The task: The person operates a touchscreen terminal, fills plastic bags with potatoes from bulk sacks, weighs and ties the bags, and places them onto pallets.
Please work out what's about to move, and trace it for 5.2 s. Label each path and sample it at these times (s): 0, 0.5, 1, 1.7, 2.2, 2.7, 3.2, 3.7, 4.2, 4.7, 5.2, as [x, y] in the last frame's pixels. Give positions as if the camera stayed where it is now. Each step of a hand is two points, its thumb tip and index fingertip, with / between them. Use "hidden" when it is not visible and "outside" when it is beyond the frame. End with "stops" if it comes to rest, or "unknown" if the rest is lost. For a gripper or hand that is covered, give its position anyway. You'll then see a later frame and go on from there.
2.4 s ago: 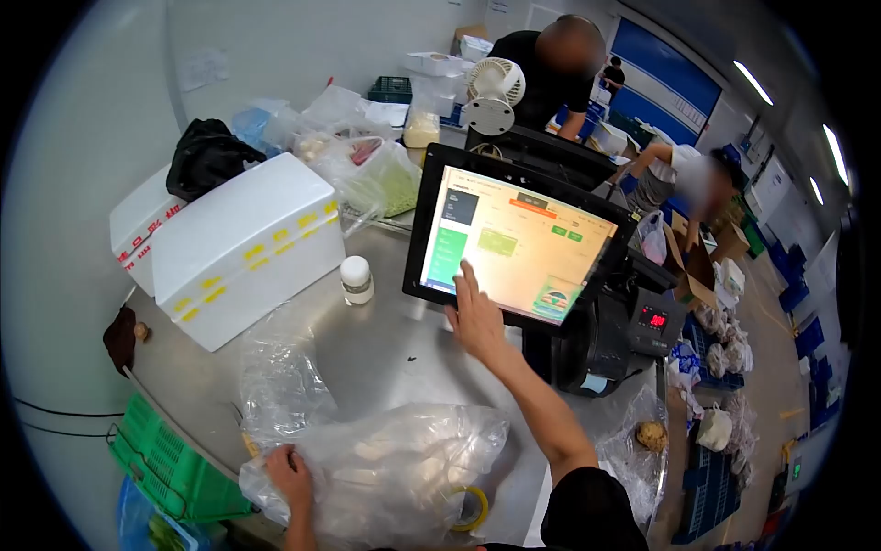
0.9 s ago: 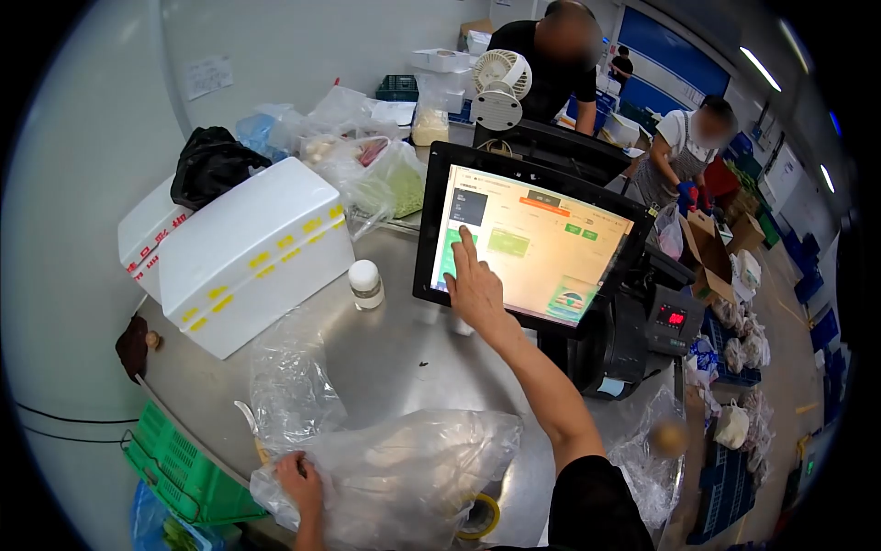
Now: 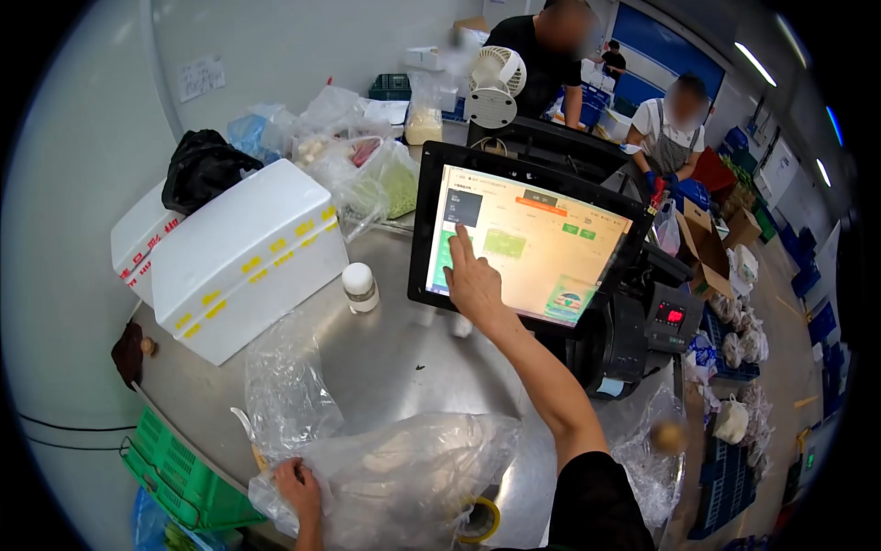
clear plastic bag: [392, 477] [394, 476] [396, 477] [385, 495] [478, 527] outside hidden hidden hidden hidden hidden
left hand: [301, 469]/[299, 463] [303, 469]/[301, 463] [305, 470]/[302, 464] outside/[448, 525] outside outside outside outside outside unknown
right hand: [450, 272]/[456, 241] [441, 308]/[442, 275] [496, 440]/[510, 411] [497, 442]/[496, 435] [663, 530]/[667, 511] unknown

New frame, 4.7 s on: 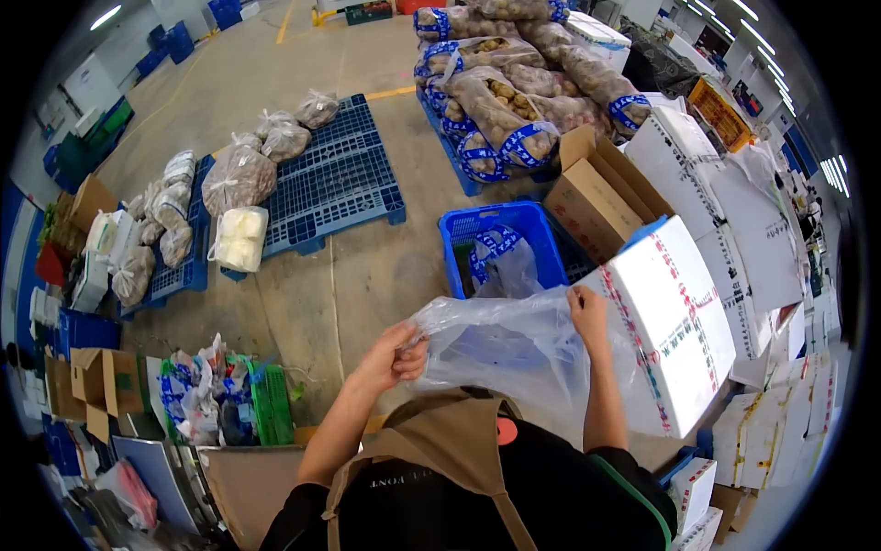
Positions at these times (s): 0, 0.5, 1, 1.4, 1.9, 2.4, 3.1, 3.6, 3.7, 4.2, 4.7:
clear plastic bag: [502, 347] [426, 180] [451, 60] [478, 34] [494, 38] [494, 45] [491, 38] stops
potato: hidden hidden hidden hidden [472, 51] [472, 51] [472, 51] [472, 51] [472, 51] [481, 27] [494, 18]
left hand: [411, 324]/[421, 339] [352, 140]/[365, 136] [387, 49]/[396, 46] [430, 29]/[429, 32] [463, 38]/[468, 38] [463, 42]/[468, 45] [461, 37]/[463, 37] stops
right hand: [571, 291]/[574, 291] [452, 209]/[451, 188] [505, 69]/[518, 70] [523, 17]/[519, 30] [491, 35]/[495, 31] [487, 32]/[492, 32] [478, 53]/[485, 52] [486, 38]/[487, 39] [476, 45]/[480, 43] [490, 38]/[483, 42] [496, 42]/[499, 46]

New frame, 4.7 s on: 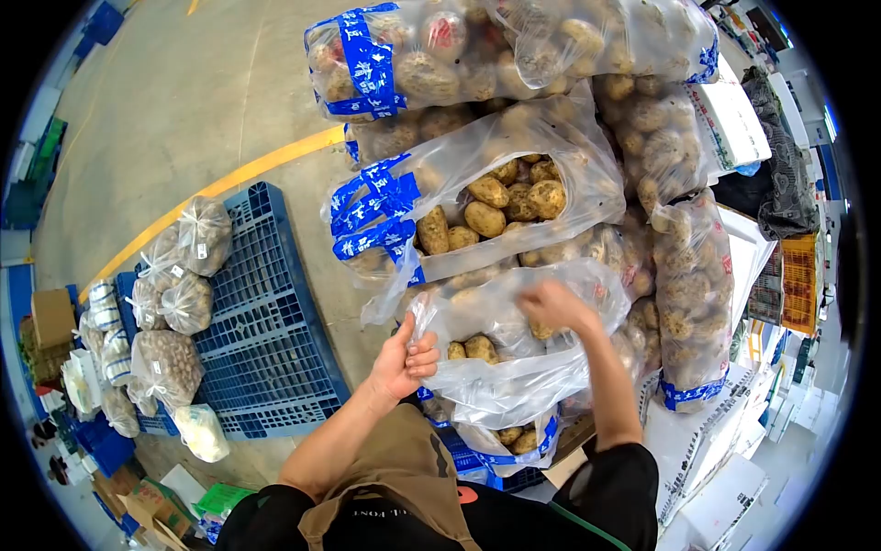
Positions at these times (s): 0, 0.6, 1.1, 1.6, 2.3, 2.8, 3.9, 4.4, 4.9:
clear plastic bag: [507, 351] [511, 346] [501, 344] [512, 347] [512, 346] [509, 354] [490, 366] [493, 370] [491, 376]
potato: [432, 230] [496, 286] [493, 329] [488, 374] hidden hidden hidden hidden hidden
potato: [485, 218] [485, 218] [485, 218] [482, 214] [468, 384] hidden hidden hidden hidden
potato: hidden hidden hidden hidden [491, 224] [491, 224] [483, 210] [512, 342] hidden
left hand: [405, 311]/[408, 349] [403, 317]/[422, 320] [397, 317]/[404, 354] [415, 318]/[418, 356] [421, 324]/[440, 338] [434, 335]/[434, 376] [411, 343]/[426, 364] [415, 346]/[432, 355] [418, 349]/[437, 351]
right hand: [523, 304]/[526, 306] [510, 309]/[486, 260] [477, 199]/[491, 175] [480, 226]/[486, 196] [542, 199]/[543, 180] [481, 349]/[467, 317] [479, 223]/[493, 201] [462, 237]/[473, 218] [454, 247]/[466, 218]

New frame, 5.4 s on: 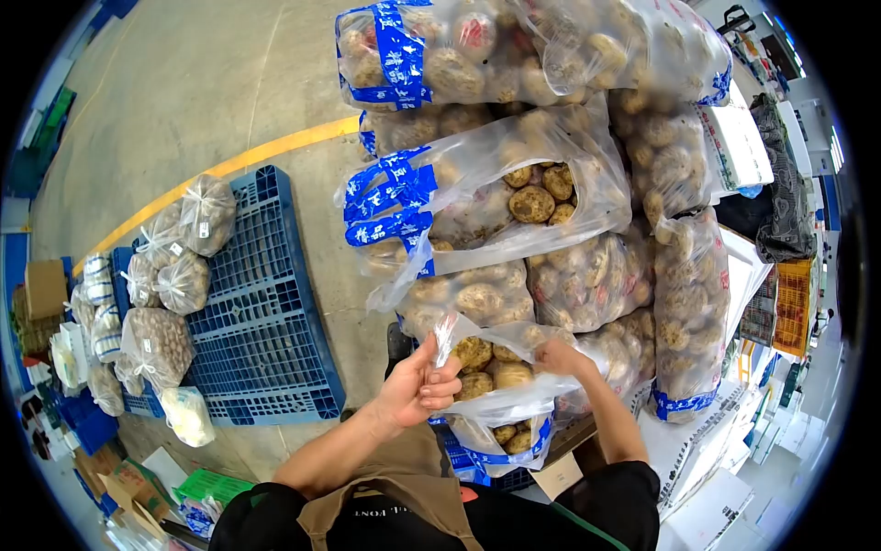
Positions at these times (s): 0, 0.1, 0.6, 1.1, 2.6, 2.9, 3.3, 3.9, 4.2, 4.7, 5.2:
clear plastic bag: [502, 372] [502, 372] [479, 374] [494, 384] [500, 377] [503, 380] [504, 385] [485, 379] [499, 380] [501, 391] [469, 365]
potato: hidden hidden hidden hidden hidden [479, 243] [474, 383] hidden hidden hidden hidden
potato: hidden hidden hidden hidden hidden hidden hidden hidden [450, 226] [494, 373] [494, 373]
left hand: [428, 333]/[448, 336] [421, 333]/[445, 330] [402, 342]/[428, 341] [409, 337]/[435, 325] [405, 339]/[437, 328] [402, 338]/[436, 330] [414, 341]/[449, 331] [412, 344]/[446, 333] [411, 343]/[445, 332] [421, 350]/[459, 348] [400, 337]/[440, 346]
right hand: [536, 374]/[534, 362] [550, 368]/[547, 360] [417, 216]/[423, 211] [527, 360]/[510, 333] [427, 249]/[435, 241] [477, 263]/[481, 240] [459, 249]/[460, 236] [401, 229]/[409, 223] [458, 243]/[471, 225] [440, 242]/[442, 233] [411, 274]/[412, 264]

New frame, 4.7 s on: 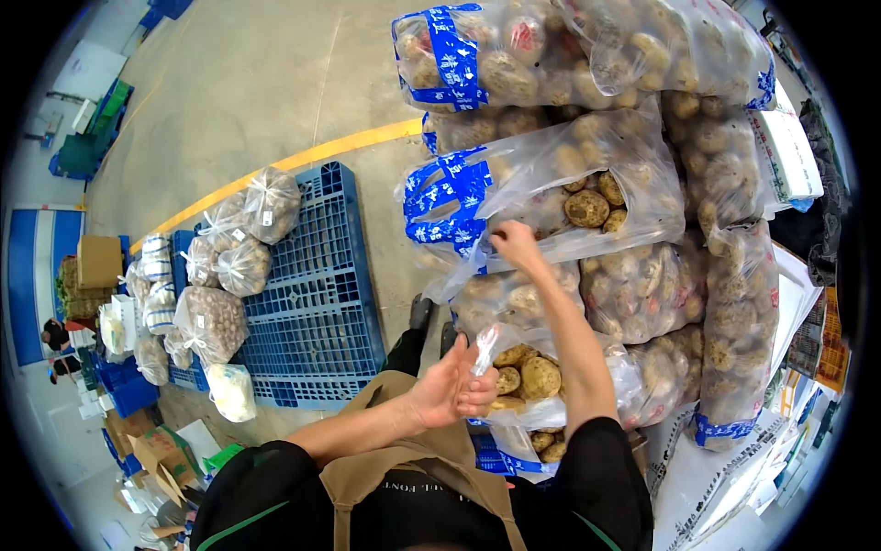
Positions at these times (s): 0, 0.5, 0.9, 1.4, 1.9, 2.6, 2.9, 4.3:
clear plastic bag: [534, 383] [526, 377] [524, 374] [546, 371] [529, 372] [518, 372] [518, 374] [543, 376]
left hand: [460, 334]/[498, 336] [442, 320]/[480, 332] [442, 314]/[473, 327] [436, 302]/[473, 307] [435, 307]/[478, 307] [441, 301]/[475, 311] [445, 304]/[470, 312] [451, 304]/[473, 293]
right hand: [493, 239]/[496, 230] [466, 270]/[468, 261] [463, 268]/[464, 257] [567, 299]/[567, 263] [462, 234]/[463, 230] [455, 238]/[460, 235] [455, 229]/[459, 225] [526, 261]/[528, 250]

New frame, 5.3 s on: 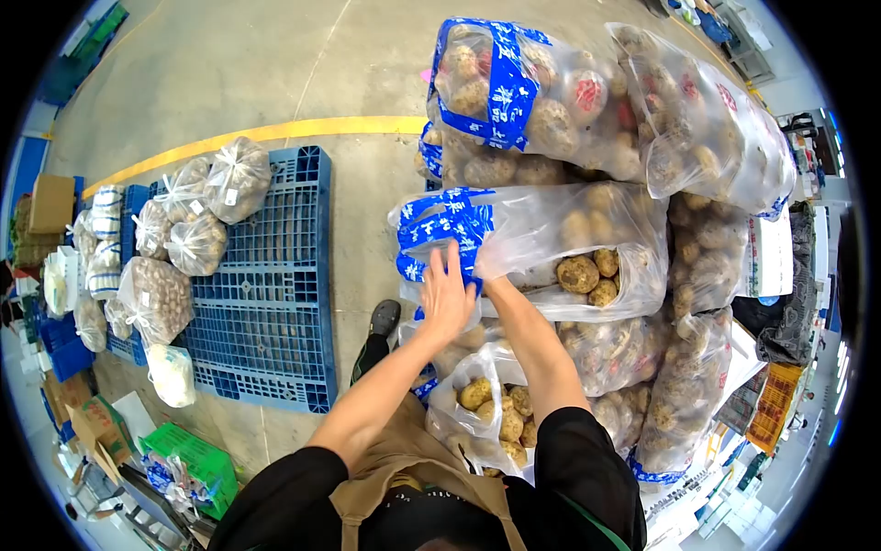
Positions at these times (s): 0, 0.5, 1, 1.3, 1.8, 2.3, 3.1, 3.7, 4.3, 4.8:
clear plastic bag: [489, 410] [489, 410] [489, 410] [489, 410] [489, 410] [489, 410] [489, 410] [504, 395] [540, 436] [547, 471]
torn-open potato sack with blue handles: [533, 251] [540, 250] [571, 248] [568, 248] [569, 260] [560, 259] stops
potato: hidden [571, 381] [544, 415] hidden hidden hidden hidden hidden hidden hidden
potato: hidden hidden hidden hidden [590, 338] [536, 420] hidden hidden hidden hidden
potato: hidden hidden hidden hidden hidden [516, 298] [565, 383] [578, 397] hidden hidden
potato: hidden hidden hidden hidden hidden hidden hidden [577, 345] [566, 466] hidden
left hand: [471, 287]/[453, 244] [480, 277]/[462, 240] [518, 232]/[517, 229] [500, 273]/[492, 262] [497, 289]/[483, 263] [487, 342]/[484, 342] [484, 303]/[479, 295] [573, 363]/[576, 335] [544, 415]/[544, 420] [540, 488]/[550, 484]
right hand: [470, 244]/[473, 239] [575, 407]/[579, 363] [560, 293]/[556, 280] [519, 263]/[531, 238] [588, 358]/[595, 322] [550, 298]/[545, 281] [547, 408]/[567, 385] [570, 414]/[568, 420] [610, 479]/[609, 472] [643, 482]/[640, 481]

